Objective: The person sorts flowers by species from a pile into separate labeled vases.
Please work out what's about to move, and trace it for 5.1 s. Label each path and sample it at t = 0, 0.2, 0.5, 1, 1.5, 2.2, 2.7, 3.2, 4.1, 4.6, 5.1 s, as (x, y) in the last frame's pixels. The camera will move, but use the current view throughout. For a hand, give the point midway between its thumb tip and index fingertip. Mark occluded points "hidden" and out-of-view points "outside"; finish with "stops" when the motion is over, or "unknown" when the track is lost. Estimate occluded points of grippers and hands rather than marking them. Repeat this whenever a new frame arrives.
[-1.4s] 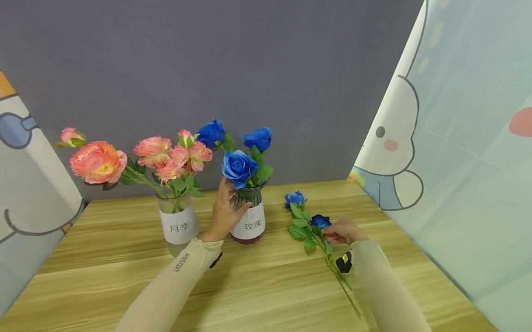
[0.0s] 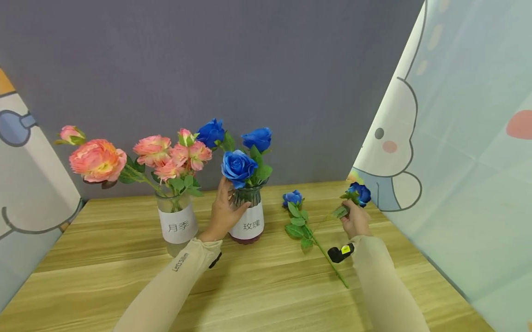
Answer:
dark blue rose: (351, 203) (359, 202) (376, 200) (374, 195) (346, 177) (328, 154) (303, 148) (287, 152) (268, 163) (264, 170) (266, 171)
right hand: (351, 201) (363, 200) (386, 198) (391, 194) (361, 173) (341, 146) (308, 139) (290, 142) (264, 165) (258, 179) (267, 185)

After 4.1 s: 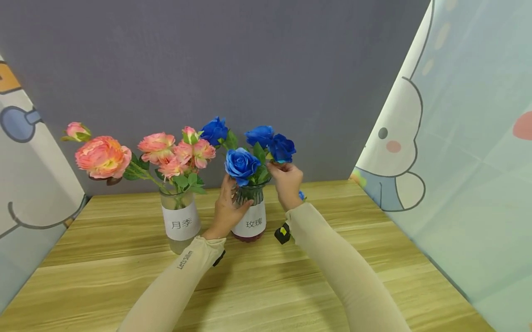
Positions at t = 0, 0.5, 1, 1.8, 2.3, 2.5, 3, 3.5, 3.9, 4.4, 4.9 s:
bright blue rose with leafy stem: (302, 196) (302, 196) (302, 196) (302, 196) (302, 196) (302, 196) (302, 196) (302, 196) (305, 228) (312, 205) (360, 175)
right hand: (267, 164) (262, 178) (271, 184) (315, 193) (334, 216) (334, 223) (329, 242) (319, 249) (314, 250) (316, 222) (340, 192)

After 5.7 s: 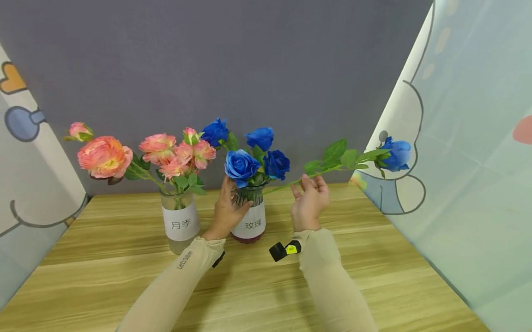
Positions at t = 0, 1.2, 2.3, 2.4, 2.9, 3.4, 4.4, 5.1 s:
bright blue rose with leafy stem: (341, 165) (304, 116) (274, 125) (272, 126) (266, 130) (277, 130) (262, 144) (271, 141)
right hand: (312, 174) (283, 140) (260, 154) (259, 155) (257, 152) (266, 148) (255, 163) (263, 155)

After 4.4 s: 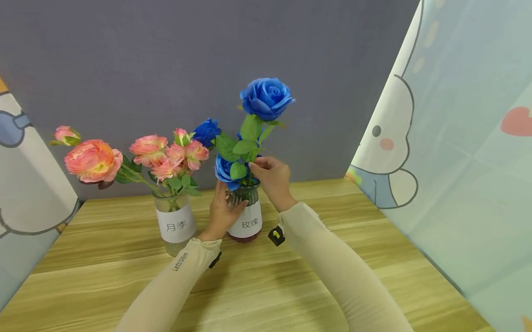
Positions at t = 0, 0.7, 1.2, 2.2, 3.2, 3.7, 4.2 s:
bright blue rose with leafy stem: (255, 143) (265, 140) (277, 136) (277, 138) (272, 155) (267, 159) (272, 160)
right hand: (248, 162) (257, 154) (270, 143) (270, 149) (265, 167) (260, 175) (263, 168)

